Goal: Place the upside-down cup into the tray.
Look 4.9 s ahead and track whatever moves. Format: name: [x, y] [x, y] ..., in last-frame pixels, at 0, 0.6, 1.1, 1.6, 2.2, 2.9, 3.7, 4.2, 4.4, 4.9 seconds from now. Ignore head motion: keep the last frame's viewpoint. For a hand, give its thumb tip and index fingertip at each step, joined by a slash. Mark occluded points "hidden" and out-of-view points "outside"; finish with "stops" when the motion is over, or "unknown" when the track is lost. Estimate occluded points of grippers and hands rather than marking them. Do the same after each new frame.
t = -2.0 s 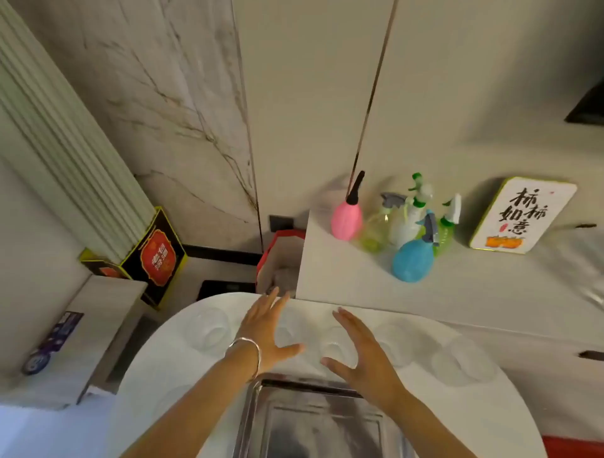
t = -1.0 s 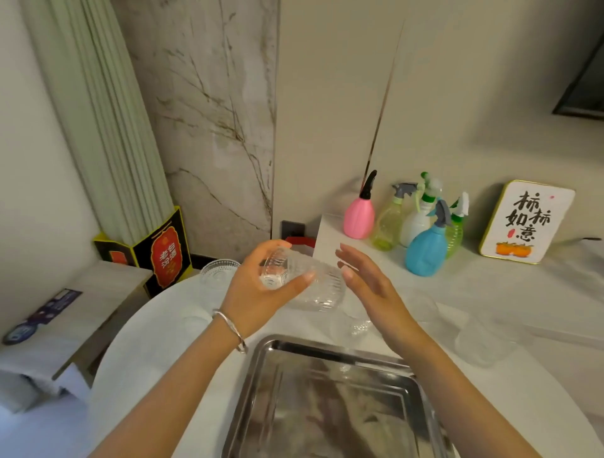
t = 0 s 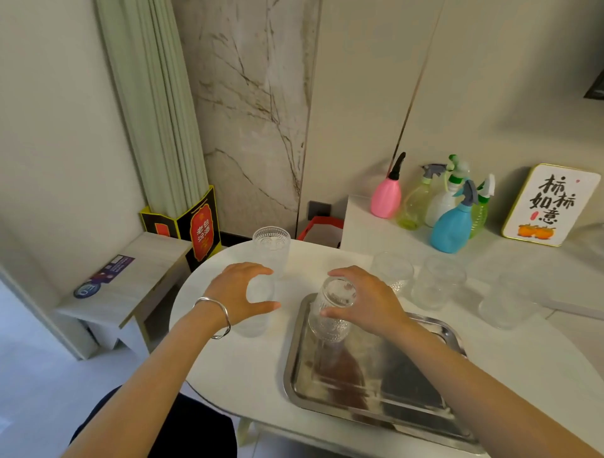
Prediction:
clear ribbed cup: [254, 307] [261, 292] [359, 234] [422, 284] [385, 324] stops
clear ribbed cup: [391, 275] [391, 275] [391, 275] [391, 275] [391, 275] [391, 272] [419, 245] [458, 295] [464, 310] [434, 336]
left hand: [281, 304]/[272, 268] [284, 283]/[272, 252] [346, 206]/[340, 192] [365, 268]/[355, 251] [359, 294]/[353, 286] [352, 274]/[352, 271] [413, 236]/[412, 231] [466, 280]/[461, 254] [426, 306]/[411, 263] [399, 340]/[394, 291]
right hand: [317, 311]/[326, 273] [315, 312]/[323, 275] [388, 240]/[373, 228] [434, 281]/[436, 246] [377, 325]/[381, 287] [387, 273]/[395, 249] [456, 243]/[436, 234] [463, 303]/[452, 282] [467, 319]/[462, 295] [420, 353]/[437, 319]

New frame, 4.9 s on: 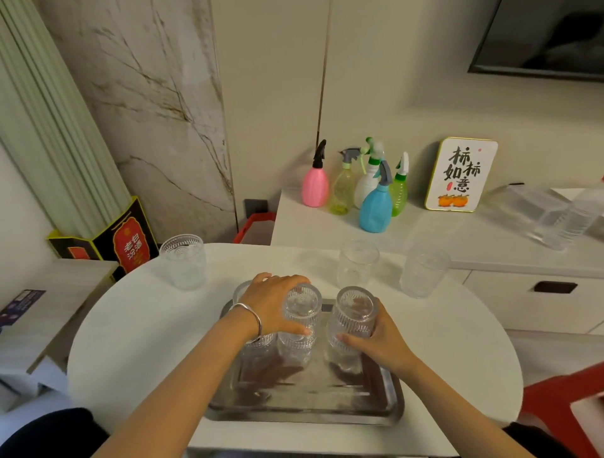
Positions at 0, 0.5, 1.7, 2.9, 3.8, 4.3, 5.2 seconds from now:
clear ribbed cup: [352, 319] [343, 322] stops
clear ribbed cup: [357, 263] [357, 263] [322, 226] [244, 363] [246, 368] stops
clear ribbed cup: [184, 262] [184, 262] [184, 262] [184, 262] [184, 262] [187, 258] [299, 245]
left hand: [312, 331]/[309, 282] [313, 329]/[308, 282] [291, 228]/[297, 226] [238, 373]/[243, 323] [188, 246]/[164, 222] [205, 254]/[175, 235] [243, 236]/[270, 231]
right hand: [338, 339]/[353, 302] [329, 338]/[344, 301] [343, 215]/[335, 207] [255, 360]/[246, 351] [243, 295]/[242, 283] [239, 299]/[242, 285] [318, 248]/[322, 220]

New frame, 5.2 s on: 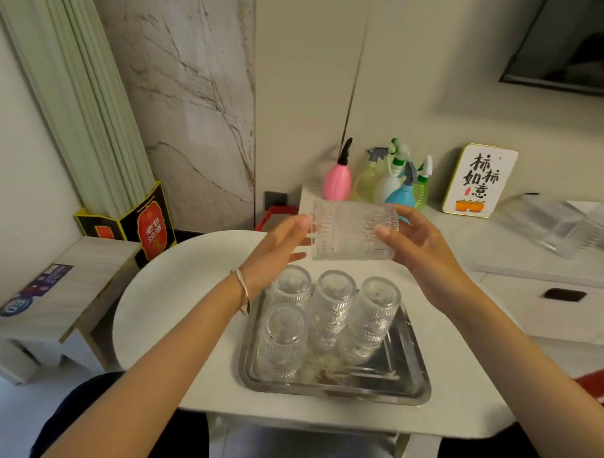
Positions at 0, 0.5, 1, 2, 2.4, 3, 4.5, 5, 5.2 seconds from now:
clear ribbed cup: [353, 230] [361, 324] [341, 345] [335, 344] [330, 349] stops
clear ribbed cup: [446, 268] [446, 268] [446, 268] [446, 268] [446, 268] [446, 267] [407, 337] [383, 351] [382, 350]
left hand: [307, 217]/[321, 216] [314, 297]/[313, 269] [313, 297]/[313, 268] [316, 286]/[316, 264] [351, 262]/[348, 249] [397, 259]/[392, 245] [359, 320]/[354, 278] stops
right hand: [380, 231]/[375, 208] [363, 330]/[362, 284] [330, 355]/[328, 307] [321, 352]/[324, 302] [411, 262]/[412, 247] [433, 258]/[457, 239] [397, 359]/[412, 317] [373, 373]/[388, 325] [371, 372]/[386, 325]

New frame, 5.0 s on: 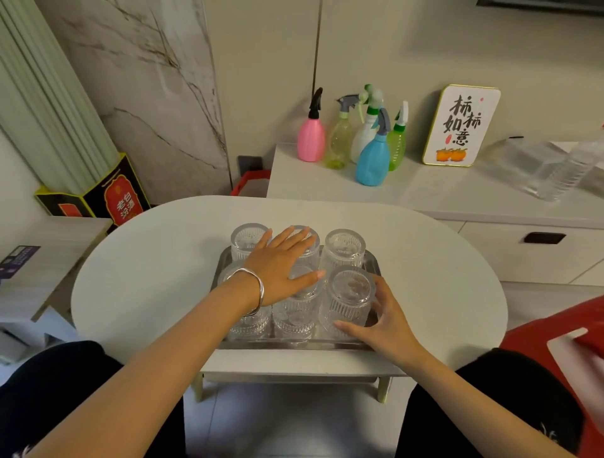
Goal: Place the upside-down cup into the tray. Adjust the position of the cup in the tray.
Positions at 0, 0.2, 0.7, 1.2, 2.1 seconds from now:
clear ribbed cup: [245, 312] [245, 312] [245, 298] stops
left hand: [319, 272]/[315, 232] [319, 271]/[315, 232] [259, 294]/[233, 219] [254, 335]/[240, 253] [259, 311]/[236, 231]
right hand: [333, 322]/[351, 275] [333, 321]/[350, 276] [336, 333]/[369, 253] [330, 332]/[357, 251] [332, 325]/[362, 245]

